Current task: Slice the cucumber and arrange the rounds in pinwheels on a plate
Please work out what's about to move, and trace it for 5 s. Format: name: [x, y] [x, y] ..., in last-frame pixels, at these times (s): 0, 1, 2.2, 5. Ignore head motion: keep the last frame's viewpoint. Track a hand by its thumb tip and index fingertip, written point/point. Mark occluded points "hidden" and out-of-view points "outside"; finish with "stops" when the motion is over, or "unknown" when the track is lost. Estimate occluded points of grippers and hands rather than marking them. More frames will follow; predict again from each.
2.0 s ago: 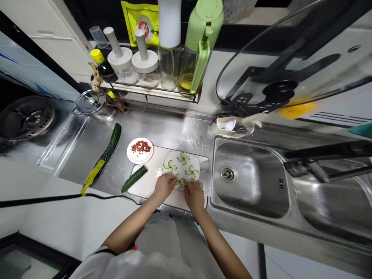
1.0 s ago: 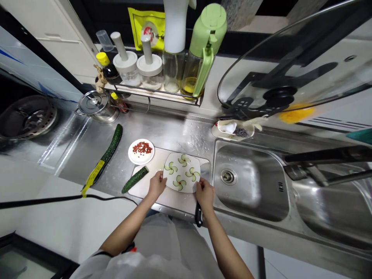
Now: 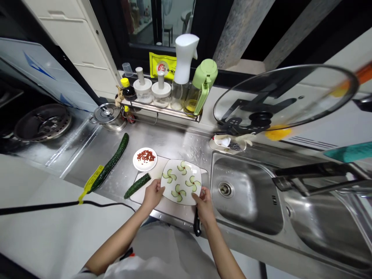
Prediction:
left hand: [164, 187]/[163, 185] [167, 191]/[166, 186] [174, 193]/[175, 192] [175, 199]/[177, 198]

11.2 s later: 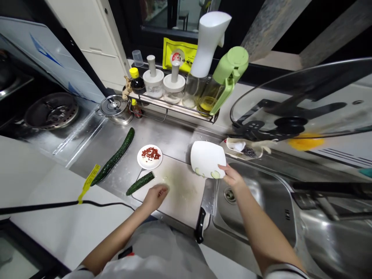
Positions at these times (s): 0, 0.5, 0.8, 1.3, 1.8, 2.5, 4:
white squarish plate: [208, 160] [197, 153] stops
thin cucumber slices: [214, 174] [201, 165] [201, 166] [199, 165] [192, 165] [185, 162] [186, 178]
left hand: [167, 191]/[169, 191] [166, 190]/[168, 190] [166, 189]/[168, 189] [166, 190]/[168, 191] [166, 190]/[168, 191] [166, 191]/[168, 191] [180, 157]/[182, 160]
right hand: [217, 167]/[217, 160] [204, 158]/[207, 154] [204, 158]/[206, 156] [203, 161]/[209, 157] [196, 167]/[192, 162] [187, 169]/[184, 166] [188, 180]/[188, 179]

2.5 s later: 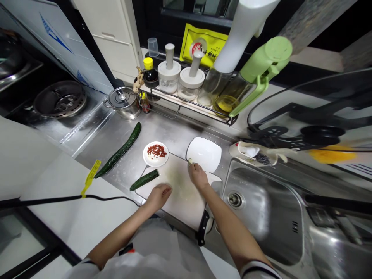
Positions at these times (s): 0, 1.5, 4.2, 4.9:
short cut cucumber piece: [145, 179] [145, 179] [166, 184] [184, 194]
black-handled kitchen knife: [208, 211] [208, 211] [208, 211] [218, 208]
thin cucumber slices: [191, 162] [191, 179] hidden hidden
left hand: [171, 191]/[172, 191] [186, 156]/[188, 160] [167, 188]/[166, 179] [184, 198]/[186, 189]
right hand: [193, 169]/[190, 166] [194, 182]/[194, 180] [235, 263]/[236, 259] [213, 223]/[215, 213]

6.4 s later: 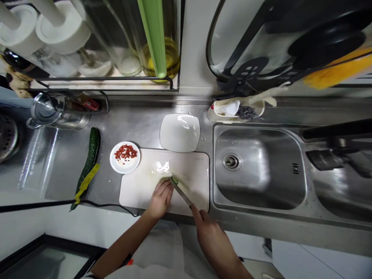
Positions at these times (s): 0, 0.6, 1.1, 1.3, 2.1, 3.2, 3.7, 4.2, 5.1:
black-handled kitchen knife: [184, 196] [184, 196] [184, 194] [184, 194] [180, 188] [177, 183] [183, 194] [185, 196] [181, 190]
right hand: [206, 225]/[191, 206] [207, 224]/[192, 207] [205, 219]/[191, 207] [205, 217]/[190, 206] [199, 210]/[189, 203] [192, 199]/[185, 194] [204, 218]/[192, 207] [205, 220]/[193, 210] [199, 211]/[189, 205]

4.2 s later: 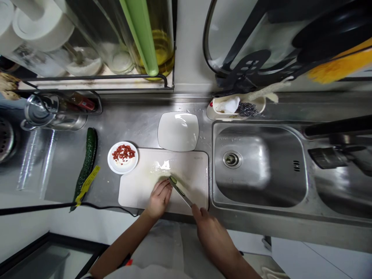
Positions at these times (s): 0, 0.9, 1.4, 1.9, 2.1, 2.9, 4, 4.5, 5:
black-handled kitchen knife: [184, 195] [180, 189] [178, 186] [180, 184] [181, 189] [184, 196] [179, 190] [177, 186] [183, 185]
right hand: [204, 220]/[192, 209] [198, 211]/[188, 205] [195, 205]/[186, 199] [196, 203]/[187, 197] [200, 211]/[190, 202] [205, 220]/[193, 212] [197, 209]/[188, 203] [193, 203]/[186, 199] [199, 205]/[192, 197]

